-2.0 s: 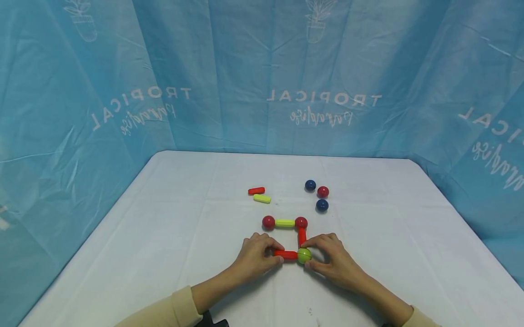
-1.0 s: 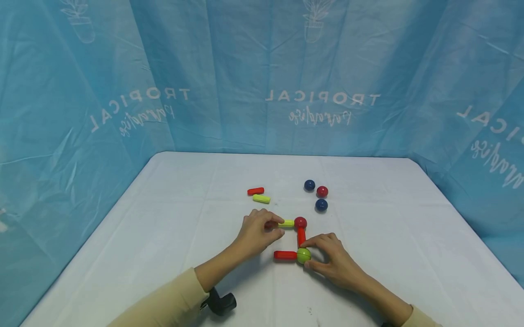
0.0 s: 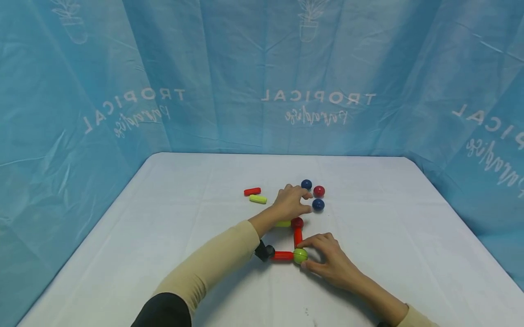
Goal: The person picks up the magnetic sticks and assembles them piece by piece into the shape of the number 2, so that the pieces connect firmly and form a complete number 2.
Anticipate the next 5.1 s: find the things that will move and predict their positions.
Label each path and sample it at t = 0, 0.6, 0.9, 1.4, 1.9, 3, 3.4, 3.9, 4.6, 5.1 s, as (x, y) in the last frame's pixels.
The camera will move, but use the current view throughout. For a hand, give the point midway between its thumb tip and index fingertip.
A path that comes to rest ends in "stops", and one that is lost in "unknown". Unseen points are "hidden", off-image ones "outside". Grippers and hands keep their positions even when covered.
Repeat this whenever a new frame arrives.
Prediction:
magnetic stick and ball assembly: (298, 236) (298, 236) (298, 236) (298, 236) (298, 236) (298, 236) (298, 237) (299, 235) (300, 221) (301, 215)
blue magnetic ball: (318, 205) (318, 205) (319, 205) (318, 200) (280, 195) (257, 254) (262, 257) (263, 254) (267, 237) (269, 231)
left hand: (306, 203) (313, 202) (313, 203) (313, 199) (275, 195) (252, 253) (257, 255) (258, 252) (262, 236) (264, 229)
right hand: (294, 256) (294, 256) (294, 256) (295, 256) (295, 255) (293, 256) (293, 256) (293, 254) (295, 238) (296, 231)

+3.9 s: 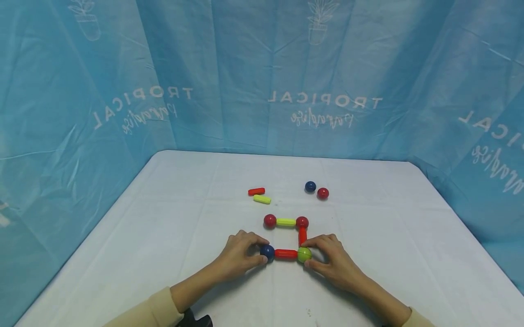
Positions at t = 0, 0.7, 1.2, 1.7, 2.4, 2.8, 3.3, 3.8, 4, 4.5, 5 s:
magnetic stick and ball assembly: (303, 235) (305, 222) (305, 216) stops
blue magnetic ball: (268, 253) (271, 237) (274, 231) stops
yellow magnetic stick: (262, 199) (262, 199) (262, 199) (262, 199) (265, 197) (261, 202) (263, 201) (259, 201) (251, 205) (244, 221) (257, 241)
left hand: (262, 251) (267, 236) (269, 228) (260, 206) (262, 198) (258, 203) (264, 203) (259, 203) (249, 206) (238, 225) (251, 246)
right hand: (297, 255) (299, 238) (300, 231) stops

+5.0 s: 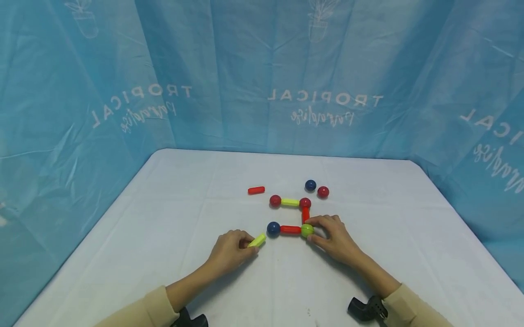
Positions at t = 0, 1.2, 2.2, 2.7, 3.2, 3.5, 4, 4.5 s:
yellow magnetic stick: (257, 241) (263, 242) (271, 245) stops
left hand: (251, 245) (257, 244) (264, 245) (266, 246) (264, 237) (268, 226) stops

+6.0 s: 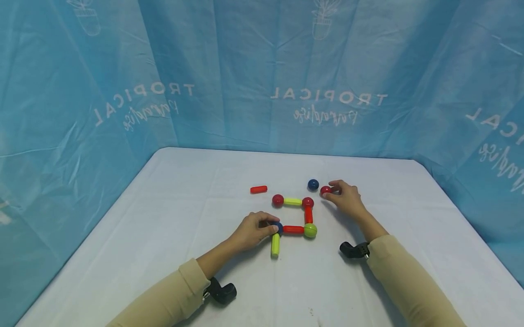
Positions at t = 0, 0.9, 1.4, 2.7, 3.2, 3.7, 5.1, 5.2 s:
red magnetic ball: (326, 192) (333, 204) (322, 243) (278, 266) (273, 264) stops
right hand: (320, 189) (328, 203) (315, 243) (272, 265) (272, 265) (279, 229) (251, 183) (251, 185)

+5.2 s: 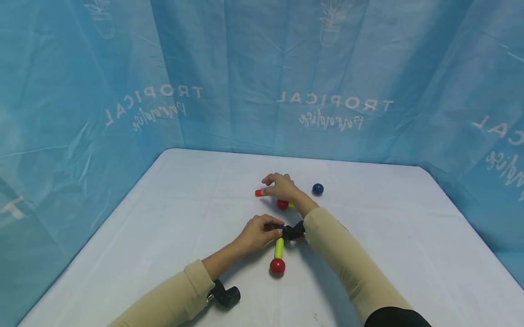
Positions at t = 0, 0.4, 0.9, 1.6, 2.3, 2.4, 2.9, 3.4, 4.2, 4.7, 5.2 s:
red magnetic stick: (262, 193) (263, 193) (265, 189) (291, 216) (300, 266) (300, 268) stops
left hand: (276, 228) (277, 228) (277, 228) (276, 228) (277, 228) (277, 228) (277, 228) (271, 249) (275, 262) stops
right hand: (256, 187) (259, 195) (261, 191) (286, 218) (295, 266) (294, 268) (292, 271) (291, 269) (292, 263) (312, 205) (314, 186)

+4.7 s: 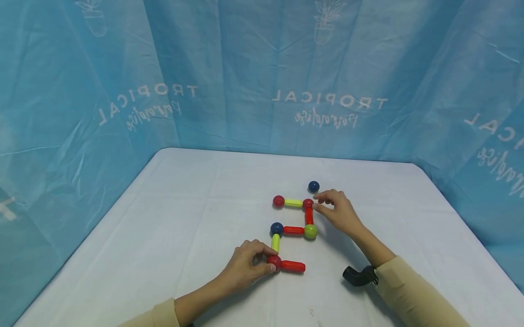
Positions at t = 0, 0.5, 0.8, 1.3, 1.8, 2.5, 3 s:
blue magnetic ball: (314, 186) (314, 186) (314, 186) (318, 188) (331, 222) (317, 265) (312, 268)
right hand: (307, 202) (310, 184) (308, 184) (312, 189) (325, 221) (311, 266) (303, 269)

